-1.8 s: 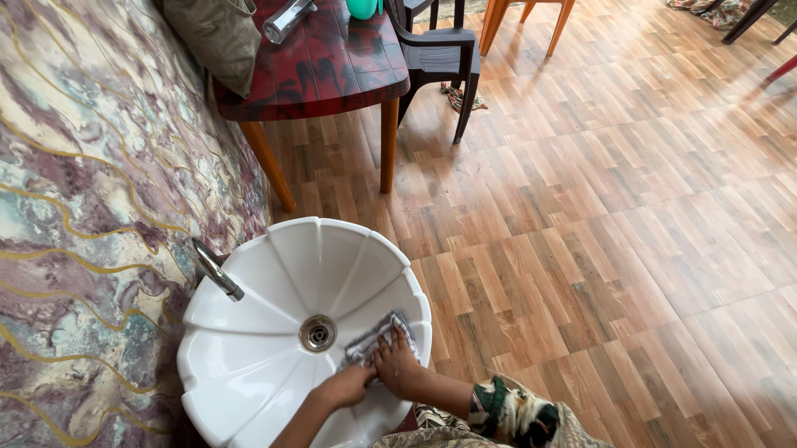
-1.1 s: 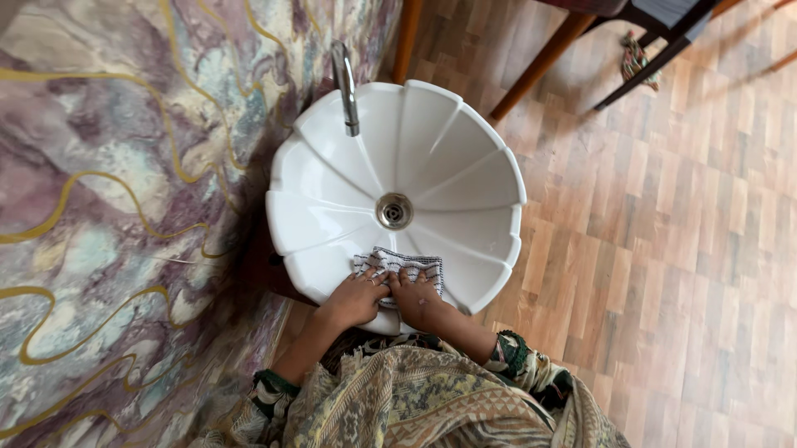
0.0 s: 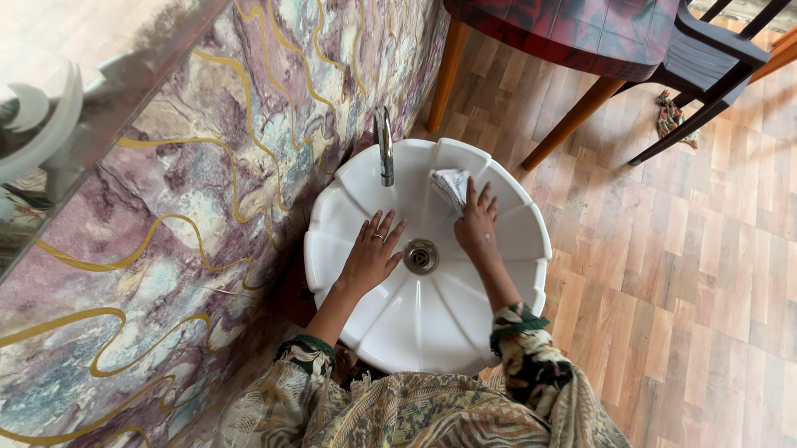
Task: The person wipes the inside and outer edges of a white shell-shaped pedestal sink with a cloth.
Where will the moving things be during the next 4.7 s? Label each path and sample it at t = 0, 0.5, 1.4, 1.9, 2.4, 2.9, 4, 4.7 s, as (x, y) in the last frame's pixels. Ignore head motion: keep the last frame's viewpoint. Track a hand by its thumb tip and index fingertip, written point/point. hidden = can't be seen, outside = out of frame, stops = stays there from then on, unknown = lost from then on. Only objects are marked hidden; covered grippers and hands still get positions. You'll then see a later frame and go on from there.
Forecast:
white and dark checked cloth: (453, 190) (372, 198) (361, 210) (399, 225) (427, 188) (425, 162) (448, 156) (376, 229)
left hand: (403, 257)/(403, 222) (379, 223)/(378, 194) (389, 218)/(386, 197) (389, 224)/(385, 207) (389, 224)/(385, 207) (389, 219)/(382, 197) (383, 215)/(369, 185) (390, 213)/(383, 192)
right hand: (467, 223)/(472, 180) (369, 231)/(360, 200) (378, 247)/(363, 219) (400, 260)/(384, 239) (439, 210)/(423, 188) (437, 190)/(421, 164) (451, 184)/(438, 161) (377, 267)/(371, 252)

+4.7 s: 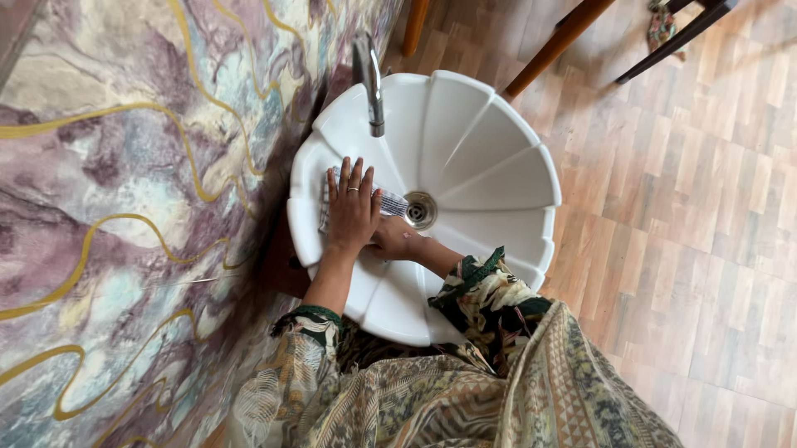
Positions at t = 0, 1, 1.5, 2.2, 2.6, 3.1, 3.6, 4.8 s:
white and dark checked cloth: (364, 203) (424, 120) (465, 184) (438, 153) (402, 99) (384, 228) (355, 157) (403, 205)
left hand: (379, 186)/(369, 161) (410, 162)/(417, 130) (453, 216)/(463, 191) (430, 172)/(439, 150) (395, 135)/(401, 110) (392, 260)/(382, 234) (366, 188)/(355, 162) (383, 223)/(395, 212)
right hand: (367, 243)/(358, 226) (433, 156)/(420, 137) (469, 218)/(463, 197) (431, 191)/(439, 160) (407, 143)/(392, 116) (420, 255)/(385, 244) (382, 192)/(362, 173) (389, 244)/(393, 221)

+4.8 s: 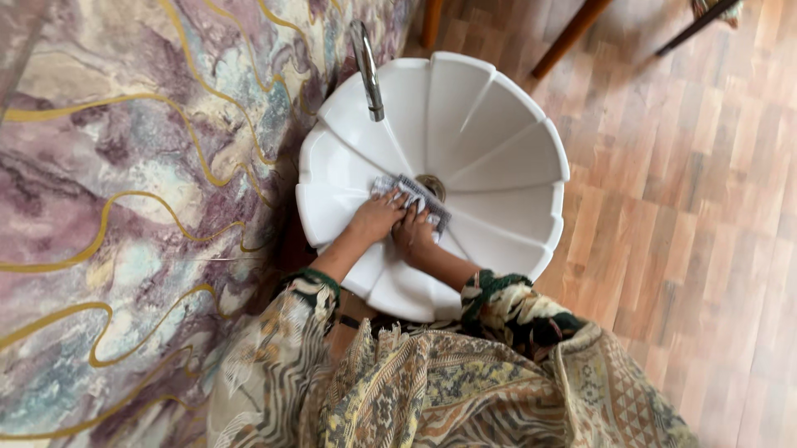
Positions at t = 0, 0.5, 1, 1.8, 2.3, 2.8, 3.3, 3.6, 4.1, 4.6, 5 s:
white and dark checked cloth: (411, 203) (390, 238) (411, 224) (443, 248) (413, 198) (425, 102) (437, 148) (415, 132) (382, 205) (386, 191) (407, 177)
left hand: (392, 221)/(404, 210) (372, 262)/(378, 251) (405, 250)/(409, 239) (430, 282)/(440, 258) (406, 231)/(412, 202) (400, 142)/(419, 108) (408, 176)/(432, 155) (395, 160)/(413, 140) (382, 238)/(382, 211) (390, 209)/(395, 177) (395, 210)/(398, 185)
right hand: (398, 241)/(402, 218) (385, 272)/(382, 249) (427, 258)/(408, 246) (462, 276)/(445, 277) (424, 223)/(415, 206) (428, 134)/(422, 121) (424, 188)/(434, 159) (408, 172)/(408, 142) (409, 236)/(385, 219) (430, 207)/(393, 194) (401, 225)/(402, 195)

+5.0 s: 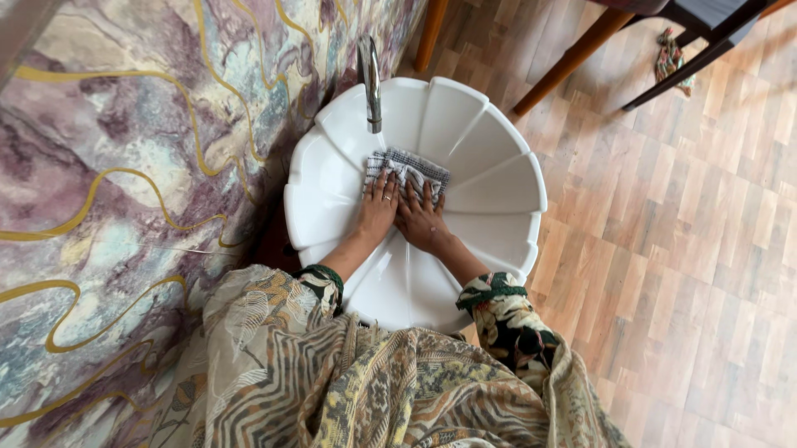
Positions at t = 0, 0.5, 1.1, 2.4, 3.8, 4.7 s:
white and dark checked cloth: (406, 174) (408, 110) (401, 164) (394, 195) (412, 272) (435, 115)
left hand: (390, 206)/(396, 181) (379, 131)/(380, 114) (382, 188)/(383, 172) (372, 218)/(373, 208) (383, 297)/(383, 290) (405, 147)/(413, 121)
right hand: (395, 221)/(399, 191) (400, 131)/(392, 106) (406, 194)/(394, 167) (406, 222)/(387, 207) (417, 303)/(399, 274) (434, 146)/(424, 130)

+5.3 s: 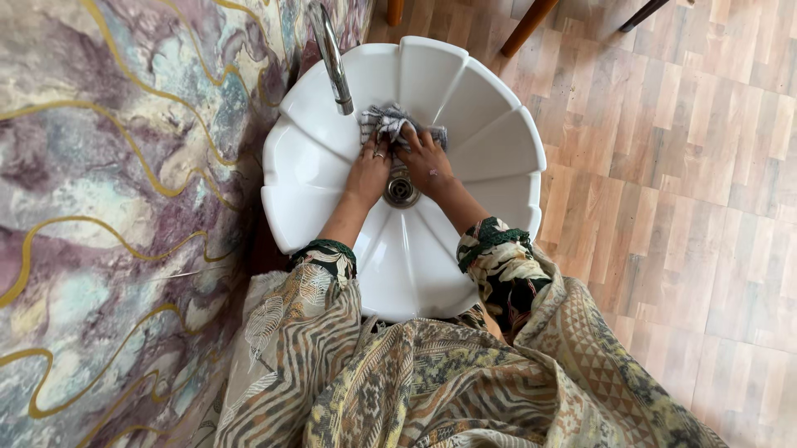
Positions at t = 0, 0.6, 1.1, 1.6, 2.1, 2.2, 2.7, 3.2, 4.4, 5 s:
white and dark checked cloth: (400, 131) (423, 193) (451, 103) (440, 118) (405, 182) (406, 209) (461, 169) (432, 166) (414, 251) (402, 215)
left hand: (382, 163)/(386, 146) (398, 202)/(412, 195) (427, 128)/(441, 105) (417, 139)/(430, 118) (389, 201)/(391, 202) (388, 214)/(392, 216) (439, 174)/(450, 163) (404, 176)/(409, 170) (388, 277)/(383, 258) (371, 232)/(378, 225)
right hand: (413, 166)/(399, 153) (433, 201)/(425, 198) (452, 135)/(448, 119) (442, 147)/(436, 130) (410, 219)/(401, 194) (414, 228)/(404, 206) (446, 193)/(454, 178) (416, 185)/(425, 169) (407, 269)/(407, 249) (410, 231)/(402, 215)

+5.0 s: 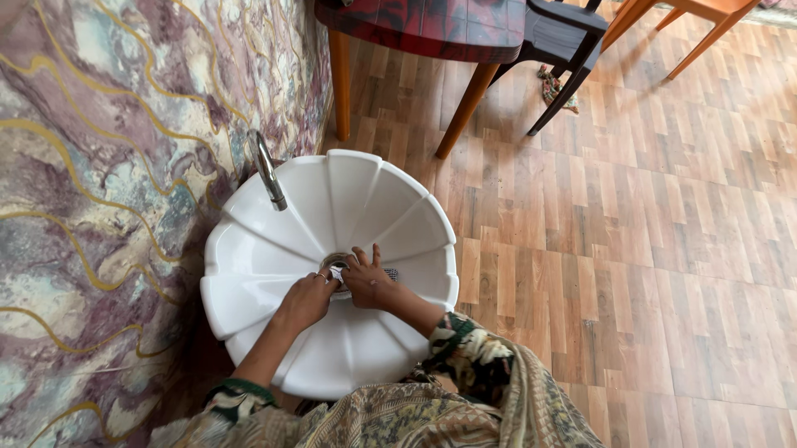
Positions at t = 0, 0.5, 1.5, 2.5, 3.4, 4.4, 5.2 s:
white and dark checked cloth: (351, 276) (368, 340) (340, 299) (341, 277) (294, 273) (359, 320) (355, 277)
left hand: (323, 295)/(330, 289) (342, 376)/(347, 342) (312, 283)/(318, 277) (334, 294)/(339, 260) (291, 290)/(300, 272) (352, 332)/(355, 316) (360, 294)/(355, 269)
right hand: (360, 291)/(352, 277) (359, 379)/(367, 364) (331, 298)/(326, 282) (343, 298)/(342, 279) (304, 313)/(307, 296) (379, 343)/(365, 329) (371, 289)/(357, 272)

